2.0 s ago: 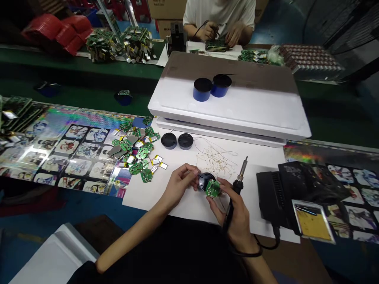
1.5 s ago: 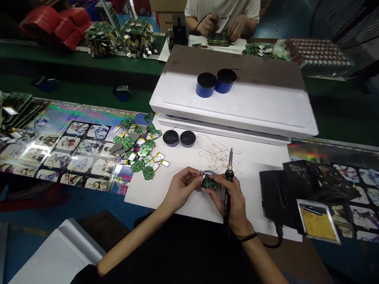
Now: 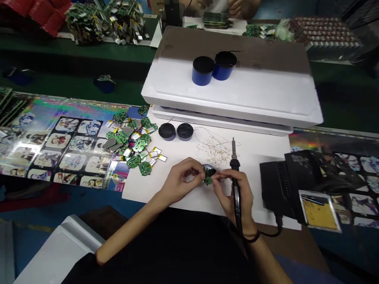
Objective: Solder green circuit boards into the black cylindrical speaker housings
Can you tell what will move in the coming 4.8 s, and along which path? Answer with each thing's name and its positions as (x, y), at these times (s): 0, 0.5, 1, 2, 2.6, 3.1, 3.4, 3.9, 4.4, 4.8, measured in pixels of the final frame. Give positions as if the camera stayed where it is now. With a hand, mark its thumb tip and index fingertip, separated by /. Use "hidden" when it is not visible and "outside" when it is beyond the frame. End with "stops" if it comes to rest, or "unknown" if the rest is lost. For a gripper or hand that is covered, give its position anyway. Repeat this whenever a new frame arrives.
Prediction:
black soldering iron: (236, 180) (266, 190) (249, 199) (246, 198) (237, 187) (233, 176) (241, 182) (254, 213) (249, 211) (251, 212)
green circuit board: (208, 177) (209, 176) (208, 176) (208, 176) (208, 176) (211, 171) stops
right hand: (216, 179)/(221, 174) (255, 187)/(256, 181) (238, 195)/(238, 192) (237, 196)/(236, 194) (216, 188)/(222, 174) (216, 180)/(217, 166) (229, 181)/(227, 169) (247, 206)/(243, 199) (244, 205)/(238, 198) (246, 208)/(240, 200)

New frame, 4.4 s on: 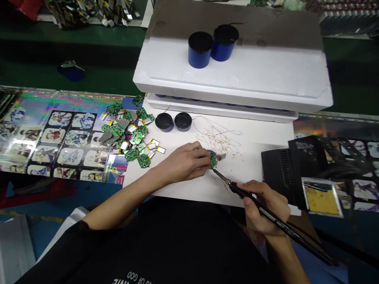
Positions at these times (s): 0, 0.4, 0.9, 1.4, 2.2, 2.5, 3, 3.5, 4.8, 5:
black soldering iron: (250, 200) (251, 201) (267, 194) (256, 187) (253, 181) (251, 185) (242, 180) (236, 183) (251, 173) (253, 172)
black and blue speaker housing: (211, 159) (210, 158) (215, 157) (212, 156) (120, 89) (107, 79) (62, 64) stops
green circuit board: (213, 161) (213, 161) (213, 161) (199, 163) hidden hidden hidden hidden hidden hidden
black and blue speaker housing: (164, 122) (164, 122) (164, 122) (164, 122) (164, 122) (164, 122) (164, 122) (187, 159) (188, 162) (190, 161)
left hand: (210, 167)/(209, 167) (210, 167)/(209, 167) (208, 166)/(208, 167) (196, 172)/(191, 168) unknown
right hand: (244, 194)/(239, 187) (246, 197)/(240, 189) (261, 188)/(266, 182) (250, 180)/(254, 174) (247, 174)/(249, 170) (241, 180)/(248, 175) (234, 178)/(236, 170) (226, 180)/(220, 175) (215, 177)/(234, 164) (220, 175)/(238, 162)

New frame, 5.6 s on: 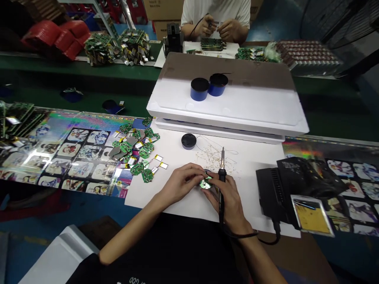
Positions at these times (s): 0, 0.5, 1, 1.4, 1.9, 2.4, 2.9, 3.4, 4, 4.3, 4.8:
black soldering iron: (222, 188) (233, 185) (232, 180) (231, 180) (229, 184) (254, 192) (247, 200) (243, 199) (244, 199) (256, 200) (226, 191)
left hand: (203, 177)/(207, 177) (206, 179)/(204, 180) (207, 182)/(205, 181) (209, 182)/(208, 182) (205, 182)/(204, 183) stops
right hand: (207, 188)/(208, 180) (213, 185)/(217, 178) (213, 179)/(218, 172) (211, 180)/(218, 174) (212, 184)/(215, 179) (246, 188)/(246, 182) (239, 198)/(236, 193) (237, 196)/(233, 192) (237, 196)/(234, 192) (250, 198)/(248, 190) (210, 193)/(212, 181)

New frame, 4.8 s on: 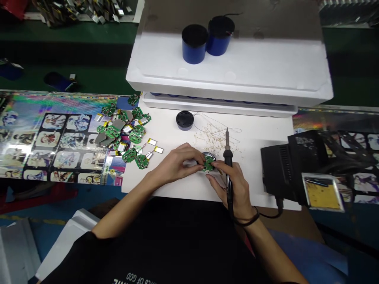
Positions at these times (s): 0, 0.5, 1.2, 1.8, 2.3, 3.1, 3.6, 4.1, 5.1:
black soldering iron: (229, 174) (247, 174) (244, 205) (242, 207) (251, 212) (260, 182) (252, 178) (254, 182) (252, 188)
black and blue speaker housing: (208, 160) (208, 160) (209, 160) (209, 160) (209, 160) (208, 161) (107, 105) (105, 77) (75, 67)
green circuit board: (208, 164) (209, 162) (210, 163) (210, 163) (210, 162) (209, 163) (97, 102) (108, 71) (74, 61)
left hand: (204, 167)/(204, 167) (206, 167)/(206, 168) (207, 167)/(207, 168) (206, 166)/(206, 168) (206, 166)/(206, 168) (201, 172)/(200, 170) (107, 112)/(90, 112) (111, 80)/(101, 73) (148, 141)/(140, 138)
right hand: (211, 176)/(214, 164) (239, 176)/(237, 161) (236, 199)/(236, 196) (233, 200)/(233, 196) (241, 203)/(242, 199) (251, 175)/(257, 170) (243, 171)/(248, 166) (247, 175)/(250, 170) (233, 180)/(236, 172)

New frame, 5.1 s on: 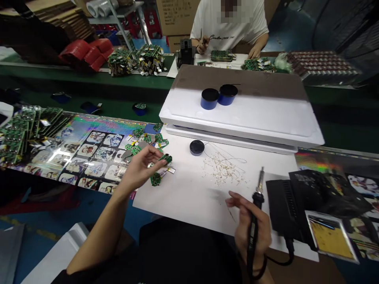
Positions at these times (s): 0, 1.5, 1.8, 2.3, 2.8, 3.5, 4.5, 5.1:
black soldering iron: (255, 217) (236, 198) (231, 196) (238, 189) (239, 190) (264, 203) (252, 202) (255, 202)
black and blue speaker housing: (197, 148) (213, 181) stops
green circuit board: (166, 159) (216, 186) (214, 186) stops
left hand: (168, 162)/(161, 158) (213, 182)/(211, 181) (213, 181)/(210, 182) (214, 187)/(214, 187) (214, 185)/(212, 185) (209, 184)/(210, 187) stops
right hand: (237, 207)/(240, 199) (220, 197)/(220, 186) (216, 193)/(216, 183) (218, 185)/(225, 178) (216, 186)/(226, 181) (254, 197)/(256, 188) (241, 198)/(240, 195) (246, 196)/(245, 194)

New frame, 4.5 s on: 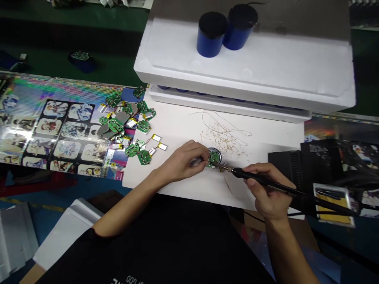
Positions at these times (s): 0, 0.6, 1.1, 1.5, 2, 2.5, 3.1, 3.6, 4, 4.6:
black soldering iron: (258, 179) (262, 178) (268, 176) (236, 174) (246, 176) (253, 209) (251, 206) (252, 206) (282, 208) (269, 190)
left hand: (206, 162)/(208, 164) (207, 162)/(208, 165) (207, 162)/(207, 165) (208, 162)/(209, 163) (210, 163)/(211, 164) (209, 163)/(210, 165) (209, 162)/(210, 166) (209, 162)/(210, 165) (209, 162)/(210, 166) (209, 169)/(209, 162)
right hand: (245, 175)/(243, 171) (252, 173)/(249, 170) (256, 173)/(261, 163) (221, 175)/(224, 163) (236, 176)/(235, 161) (241, 202)/(245, 197) (239, 196)/(241, 191) (241, 198)/(244, 194) (271, 197)/(280, 194) (257, 181)/(266, 176)

